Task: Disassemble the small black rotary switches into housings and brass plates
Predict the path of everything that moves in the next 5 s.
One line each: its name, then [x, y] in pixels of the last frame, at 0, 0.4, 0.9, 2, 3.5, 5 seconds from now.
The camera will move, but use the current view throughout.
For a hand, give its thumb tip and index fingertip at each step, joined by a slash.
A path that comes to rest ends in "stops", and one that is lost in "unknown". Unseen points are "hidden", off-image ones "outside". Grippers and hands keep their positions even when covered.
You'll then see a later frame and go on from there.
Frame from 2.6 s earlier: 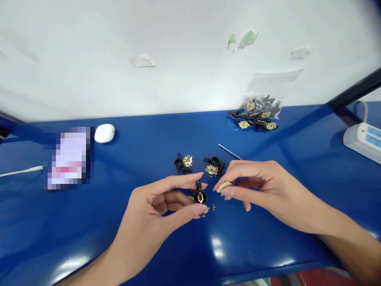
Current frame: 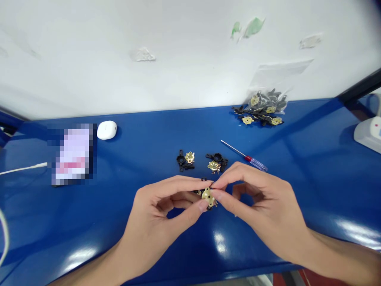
black rotary switch housing: [204, 195] [203, 198] [203, 197] [201, 191] [196, 187] [203, 194]
brass switch plate: [208, 198] [207, 201] [207, 199] [202, 193] [194, 183] [203, 192]
purple and red handled screwdriver: [246, 157] [246, 157] [246, 157] [246, 157] [236, 174] [240, 184]
tiny screw: [216, 204] [216, 204] [216, 204] [216, 204] [216, 204] [201, 212]
left hand: [212, 205]/[217, 188] [212, 209]/[216, 190] [210, 205]/[214, 189] [204, 197]/[208, 182] [193, 186]/[194, 174] [207, 197]/[209, 182]
right hand: [212, 192]/[214, 196] [209, 204]/[214, 201] [209, 203]/[213, 196] [227, 170]/[226, 166] [228, 170]/[235, 179] [246, 179]/[240, 186]

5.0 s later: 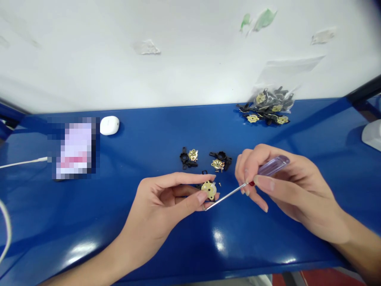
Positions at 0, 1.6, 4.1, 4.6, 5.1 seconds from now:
black rotary switch housing: [208, 192] [204, 185] [199, 184] [199, 184] [204, 198]
brass switch plate: [208, 190] [203, 182] [201, 188] [201, 188] [205, 196]
purple and red handled screwdriver: [249, 183] [265, 230] [255, 216] [254, 214] hidden
tiny screw: [206, 210] [203, 201] [206, 184] [205, 183] hidden
left hand: [211, 195]/[214, 179] [207, 187]/[208, 171] [202, 191]/[208, 180] [199, 192]/[207, 181] unknown
right hand: [254, 178]/[247, 184] [246, 234]/[244, 232] [266, 235]/[240, 229] [265, 225]/[238, 219] unknown

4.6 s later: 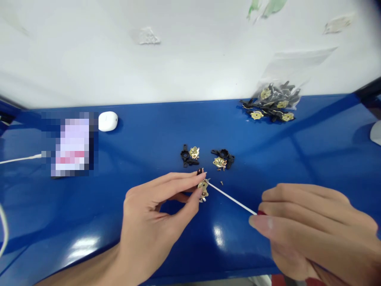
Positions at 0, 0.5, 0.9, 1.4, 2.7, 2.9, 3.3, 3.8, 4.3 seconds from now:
black rotary switch housing: [201, 183] [207, 197] [212, 212] hidden [211, 210] [212, 199] [208, 192] [197, 182] [197, 185]
brass switch plate: [203, 187] [208, 195] [212, 203] hidden [212, 206] [212, 195] [208, 192] [200, 181] [201, 185]

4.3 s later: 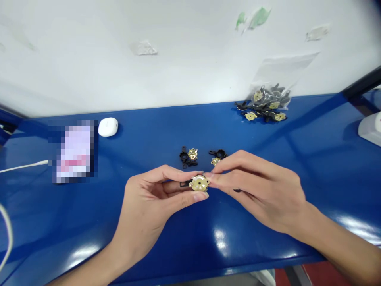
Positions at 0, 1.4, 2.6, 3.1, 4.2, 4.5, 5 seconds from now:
black rotary switch housing: [195, 184] [203, 183] [203, 187] [202, 185] [208, 189] [211, 195] [213, 197]
brass switch plate: [199, 184] [202, 188] [205, 190] [204, 189] [213, 194] [217, 197] [218, 199]
purple and red handled screwdriver: hidden [246, 158] [245, 171] [241, 181] [263, 176] [263, 177] [255, 179]
tiny screw: [221, 182] [221, 182] [215, 201] [214, 202] [225, 191] [222, 191] [219, 191]
left hand: [208, 196]/[197, 181] [210, 187]/[205, 182] [227, 213]/[225, 196] [219, 202]/[223, 205] [215, 195]/[216, 177] [220, 201]/[217, 192] [220, 206]/[214, 196]
right hand: [219, 181]/[214, 190] [269, 123]/[260, 143] [280, 127]/[299, 152] [292, 128]/[311, 175] [371, 131]/[368, 178] [375, 143]/[374, 184] [321, 165]/[360, 193]

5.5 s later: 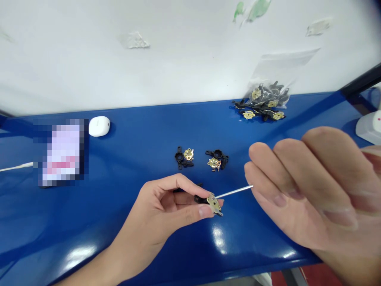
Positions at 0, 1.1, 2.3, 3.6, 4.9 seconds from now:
black rotary switch housing: [208, 203] [208, 203] [206, 205] [208, 207] [201, 201]
brass switch plate: [214, 205] [214, 206] [210, 204] [211, 205] [203, 197]
purple and red handled screwdriver: [252, 186] [251, 184] [251, 176] [247, 168] [240, 156]
tiny screw: [214, 198] [215, 199] [209, 197] [208, 196] [200, 189]
left hand: [216, 211]/[210, 201] [217, 210]/[212, 201] [214, 209]/[212, 199] [214, 207]/[210, 199] [207, 197]/[206, 190]
right hand: [349, 153]/[367, 203] [332, 154]/[359, 200] [285, 141]/[323, 184] [299, 110]/[298, 140] [243, 143]/[235, 147]

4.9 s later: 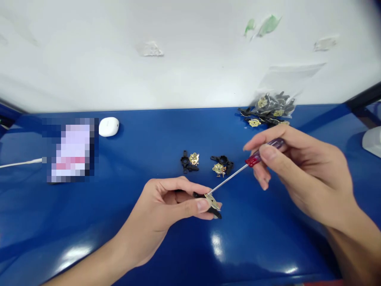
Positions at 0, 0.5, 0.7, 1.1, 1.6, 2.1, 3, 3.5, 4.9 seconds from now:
black rotary switch housing: [210, 206] [206, 199] [209, 204] [206, 203] [205, 200] [205, 203] [205, 202] [194, 176] [205, 192]
brass switch plate: [212, 202] [207, 195] [212, 203] [210, 202] [208, 198] [210, 203] [209, 201] [191, 172] [200, 192]
purple and red handled screwdriver: [250, 163] [249, 168] [254, 172] [253, 172] [250, 170] [250, 173] [249, 175] [251, 172] [267, 185]
left hand: [215, 202]/[214, 195] [209, 197]/[210, 188] [212, 204]/[212, 193] [212, 205]/[212, 193] [209, 204]/[210, 192] [212, 211]/[213, 197] [215, 205]/[214, 195] [191, 173]/[191, 167] [210, 199]/[214, 188]
right hand: [254, 151]/[246, 154] [253, 168]/[250, 168] [253, 161]/[259, 179] [247, 176]/[251, 175] [245, 177]/[249, 175] [241, 181]/[246, 176] [239, 187]/[248, 180] [247, 181]/[253, 173] [211, 199]/[226, 206]

